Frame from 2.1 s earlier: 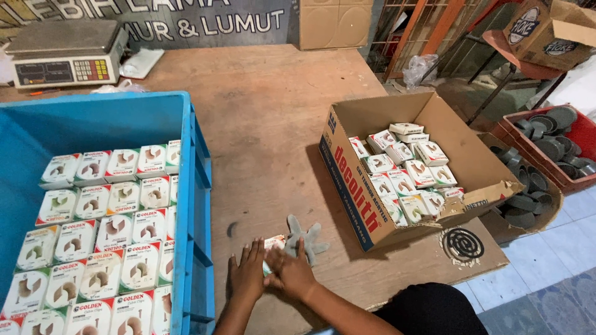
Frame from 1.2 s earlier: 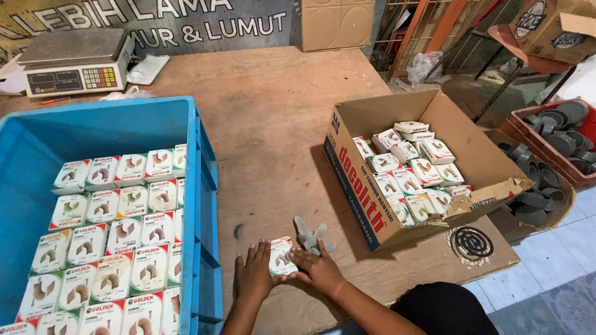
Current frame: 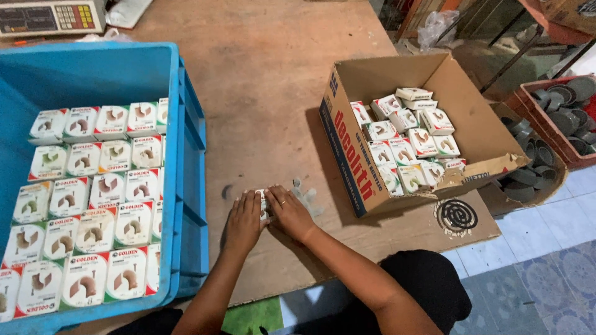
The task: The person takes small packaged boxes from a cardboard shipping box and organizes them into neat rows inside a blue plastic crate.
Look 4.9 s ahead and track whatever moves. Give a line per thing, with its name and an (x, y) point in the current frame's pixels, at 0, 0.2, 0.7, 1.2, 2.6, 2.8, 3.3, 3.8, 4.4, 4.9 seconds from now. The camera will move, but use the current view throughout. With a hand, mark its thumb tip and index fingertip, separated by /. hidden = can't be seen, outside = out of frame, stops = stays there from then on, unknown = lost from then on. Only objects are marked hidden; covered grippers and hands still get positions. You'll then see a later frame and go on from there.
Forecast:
small white cable-clip box: (262, 205) (267, 210) (265, 214) (268, 222) stops
left hand: (267, 222)/(258, 194) (262, 216)/(260, 204) (260, 226)/(262, 216) (265, 246)/(269, 230) (264, 245)/(262, 218) (267, 244)/(262, 218) (268, 244)/(262, 217) (268, 245)/(260, 212) (268, 245)/(256, 208) (265, 244)/(253, 206)
right hand: (274, 222)/(267, 191) (275, 214)/(270, 206) (273, 222)/(269, 212) (275, 245)/(274, 238) (262, 240)/(270, 207) (260, 258)/(267, 218) (258, 260)/(269, 219) (262, 259)/(269, 219) (263, 270)/(267, 228) (256, 262)/(257, 226)

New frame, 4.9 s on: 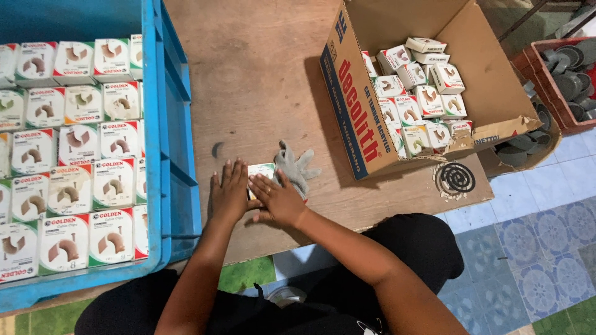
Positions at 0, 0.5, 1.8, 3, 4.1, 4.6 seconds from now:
right hand: (250, 221)/(250, 184) (249, 199)/(252, 170) (257, 226)/(250, 199) (258, 194)/(262, 168) (261, 204)/(261, 176) (263, 218)/(257, 190)

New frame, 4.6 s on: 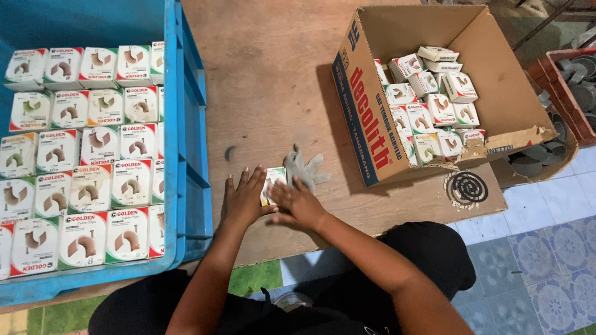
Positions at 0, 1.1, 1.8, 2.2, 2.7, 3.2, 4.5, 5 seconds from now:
right hand: (272, 222)/(268, 193) (278, 206)/(272, 190) (259, 214)/(259, 187) (262, 215)/(261, 189) (268, 210)/(275, 183) (267, 212)/(274, 182) (263, 197)/(263, 173) (270, 198)/(277, 170)

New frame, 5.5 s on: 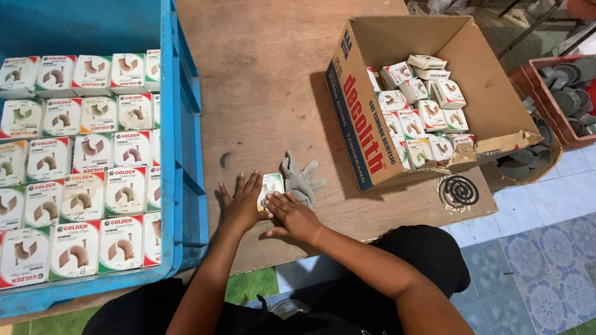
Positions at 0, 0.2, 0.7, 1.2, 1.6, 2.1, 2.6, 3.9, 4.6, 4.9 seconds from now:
right hand: (266, 236)/(264, 202) (258, 224)/(256, 193) (259, 212)/(259, 185) (268, 231)/(263, 204) (259, 231)/(255, 203) (256, 205)/(257, 183) (266, 217)/(272, 188) (271, 221)/(273, 174) (275, 220)/(279, 174) (291, 210)/(286, 179)

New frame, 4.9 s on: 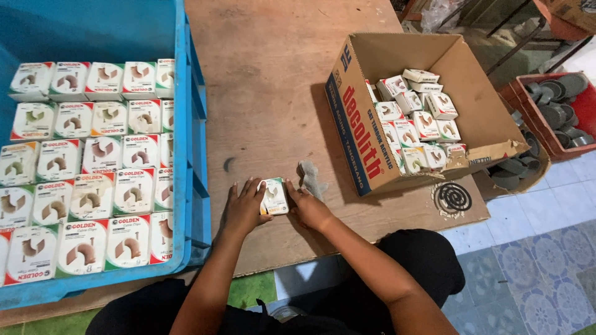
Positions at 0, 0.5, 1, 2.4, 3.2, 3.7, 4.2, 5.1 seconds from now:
small white cable-clip box: (273, 197) (274, 197) (273, 196) (268, 195) (273, 197) (275, 186) (276, 182) (272, 197)
left hand: (270, 218)/(265, 184) (271, 217)/(265, 184) (272, 217)/(265, 184) (262, 208)/(259, 176) (274, 214)/(264, 179) (268, 197)/(271, 172) (264, 191)/(271, 182) (270, 216)/(269, 201)
right hand: (293, 211)/(289, 182) (294, 194)/(288, 174) (284, 207)/(281, 190) (254, 203)/(267, 168) (282, 216)/(273, 177) (281, 194)/(276, 172) (291, 189)/(282, 172) (298, 202)/(288, 190)

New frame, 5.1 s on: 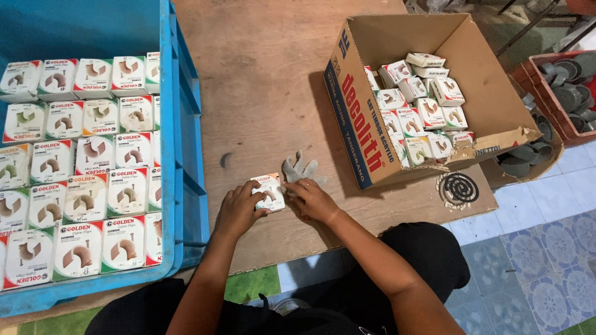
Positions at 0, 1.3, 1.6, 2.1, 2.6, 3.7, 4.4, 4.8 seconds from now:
left hand: (266, 213)/(265, 197) (262, 209)/(255, 176) (268, 218)/(255, 175) (268, 211)/(253, 176) (262, 210)/(254, 176) (269, 217)/(254, 176) (259, 215)/(249, 170) (261, 218)/(253, 168)
right hand: (295, 198)/(284, 185) (256, 208)/(258, 189) (264, 224)/(258, 207) (264, 200)/(265, 179) (253, 210)/(254, 185) (267, 206)/(263, 187) (248, 215)/(251, 191) (255, 218)/(252, 194)

